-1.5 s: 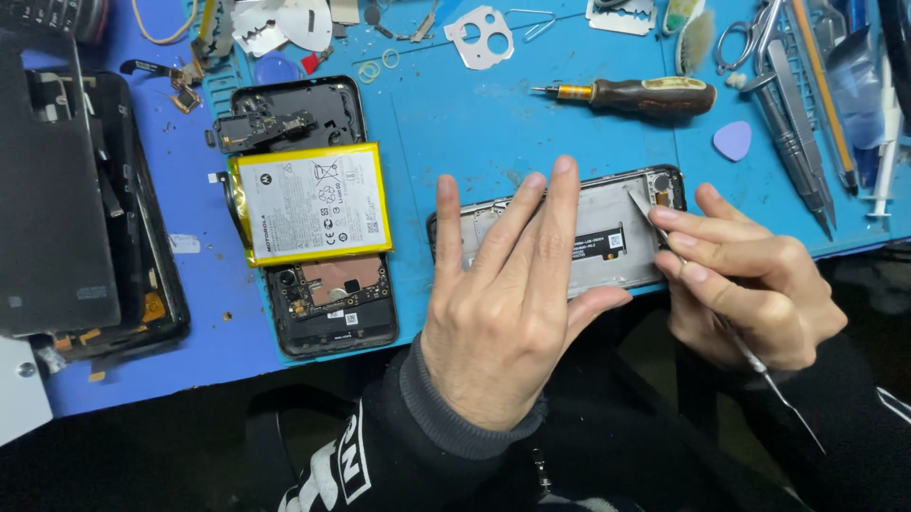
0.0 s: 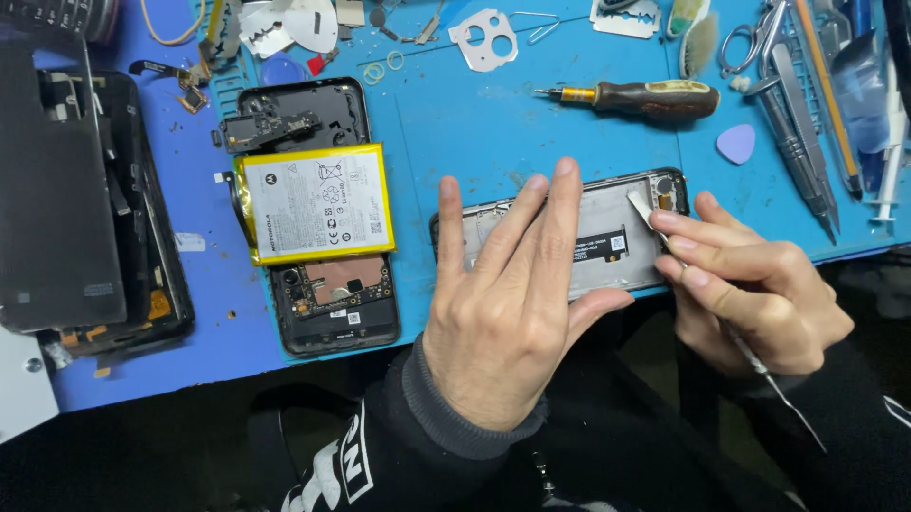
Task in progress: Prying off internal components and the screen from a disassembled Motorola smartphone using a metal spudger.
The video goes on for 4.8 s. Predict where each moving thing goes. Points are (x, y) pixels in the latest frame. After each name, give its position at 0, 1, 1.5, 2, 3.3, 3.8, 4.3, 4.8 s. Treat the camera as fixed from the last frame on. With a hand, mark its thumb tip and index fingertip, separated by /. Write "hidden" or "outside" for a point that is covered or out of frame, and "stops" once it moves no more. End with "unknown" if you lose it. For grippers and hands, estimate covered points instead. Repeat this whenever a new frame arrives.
left hand: (621, 304)/(562, 166) (621, 302)/(571, 171) (623, 303)/(576, 178) stops
right hand: (661, 257)/(690, 267) (661, 256)/(686, 265) (660, 260)/(682, 264) (665, 260)/(687, 259) (660, 274)/(680, 275) (665, 278)/(688, 279) (663, 272)/(688, 277) (666, 264)/(690, 270)

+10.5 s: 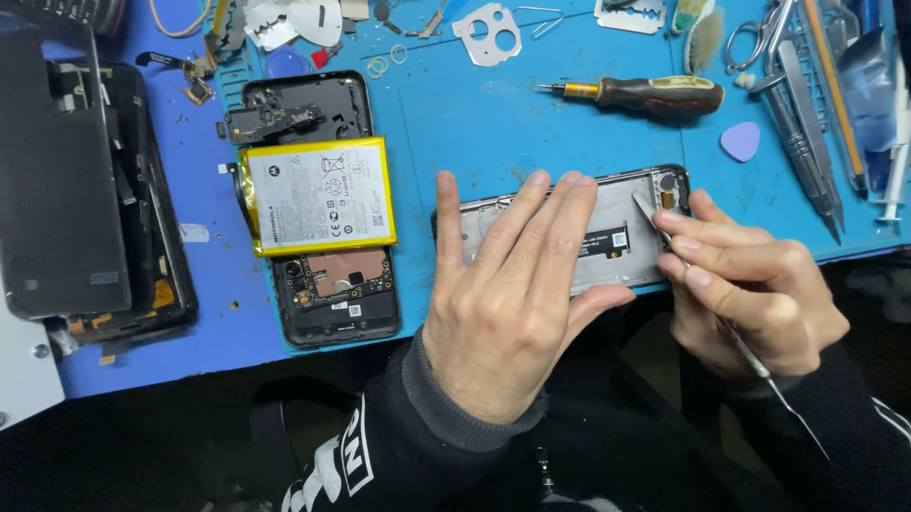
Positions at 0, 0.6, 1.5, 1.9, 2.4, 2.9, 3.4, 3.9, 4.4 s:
double-ended metal spudger: (730, 330) (801, 203) (788, 201) (789, 212) (834, 203) (802, 237) (690, 260) (710, 200) (761, 191)
left hand: (623, 298)/(581, 184) (609, 300)/(575, 198) (606, 301)/(567, 200) (607, 302)/(568, 200) (608, 301)/(570, 201) (613, 302)/(573, 188) (612, 302)/(541, 187) (616, 312)/(540, 186) (615, 320)/(536, 177)
right hand: (657, 259)/(696, 274) (745, 189)/(784, 188) (729, 187)/(771, 186) (729, 198)/(774, 192) (774, 196)/(802, 195) (736, 226)/(706, 177) (675, 220)/(661, 193) (683, 236)/(650, 182) (697, 238)/(686, 196)

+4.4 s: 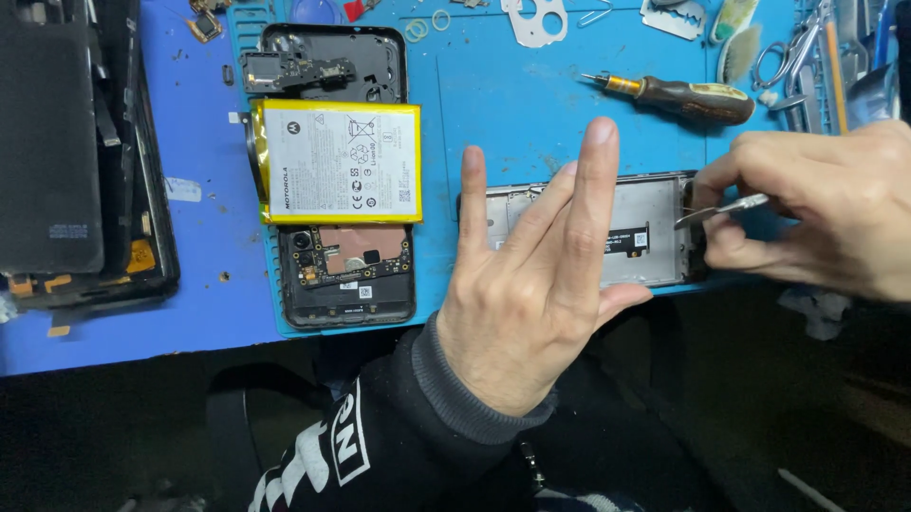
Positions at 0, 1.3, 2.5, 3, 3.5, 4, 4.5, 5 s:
double-ended metal spudger: (776, 198) (893, 204) (795, 174) (803, 176) (811, 179) (799, 183) (805, 185) (814, 186)
left hand: (638, 312)/(601, 151) (650, 297)/(628, 151) (642, 290)/(617, 151) stops
right hand: (708, 240)/(702, 197) (814, 203)/(830, 187) (725, 171)/(774, 168) (725, 173)/(777, 169) (730, 173)/(781, 170) (724, 178)/(778, 177) stops

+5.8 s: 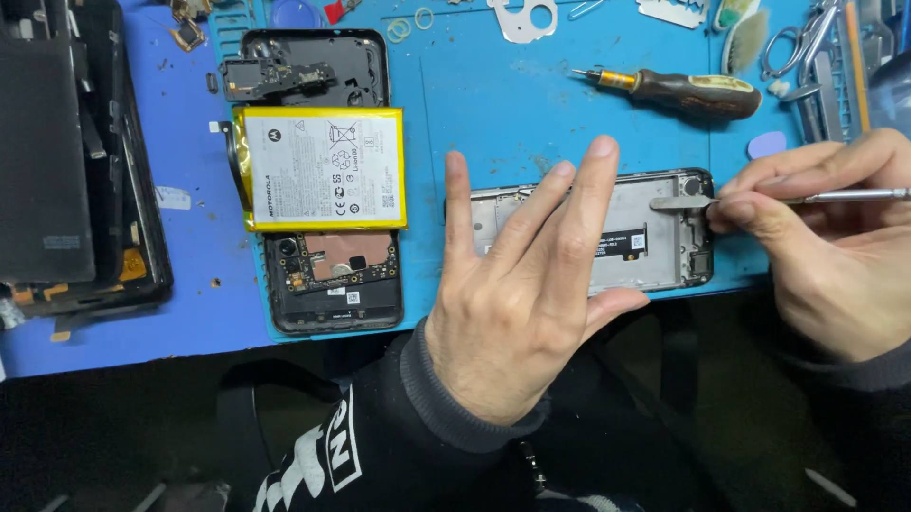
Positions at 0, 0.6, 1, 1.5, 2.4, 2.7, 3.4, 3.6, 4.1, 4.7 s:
double-ended metal spudger: (826, 196) (821, 202) (810, 205) (805, 207) (825, 204) (821, 207) (821, 207) (808, 208) (806, 209) (812, 215)
right hand: (731, 189)/(784, 190) (726, 191)/(781, 188) (724, 194)/(777, 197) (721, 197)/(772, 205) (724, 196)/(776, 198) (724, 195)/(775, 199) (725, 198)/(776, 199) (721, 196)/(777, 201) (721, 200)/(773, 204) (714, 206)/(767, 209)

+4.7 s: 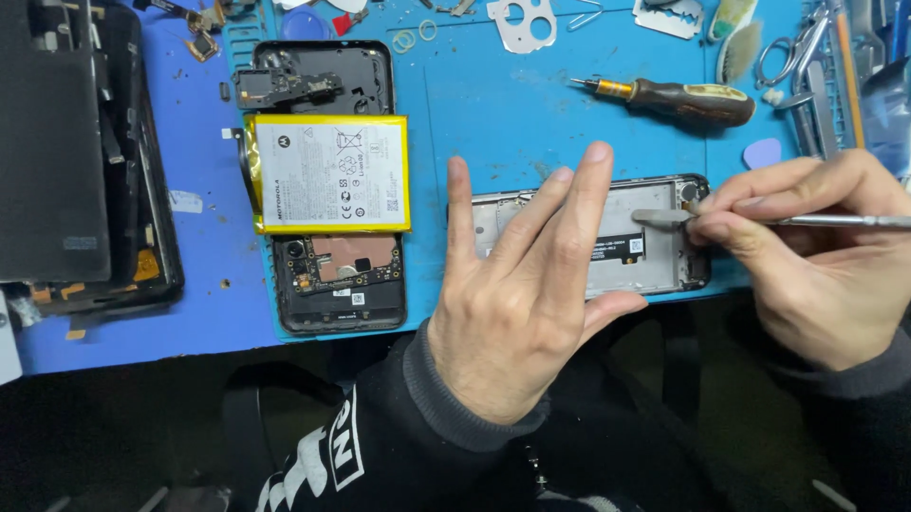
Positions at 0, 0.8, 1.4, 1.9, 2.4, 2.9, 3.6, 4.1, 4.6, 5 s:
double-ended metal spudger: (807, 220) (808, 220) (807, 221) (903, 261) (698, 277) (686, 271) (747, 251) (852, 379) outside (833, 217)
left hand: (636, 310)/(593, 173) (633, 315)/(593, 176) (633, 312)/(593, 176) (631, 316)/(584, 184) (622, 312)/(576, 190) (620, 307)/(566, 197) (636, 324)/(564, 198) (644, 324)/(583, 187) (642, 312)/(621, 182) (616, 304)/(570, 197)
right hand: (712, 212)/(763, 215) (717, 207)/(770, 206) (715, 208)/(768, 213) (774, 223)/(750, 195) (680, 230)/(637, 196) (684, 222)/(631, 185) (715, 272)/(685, 215) (807, 386)/(819, 387) outside/(878, 240) (759, 204)/(808, 201)

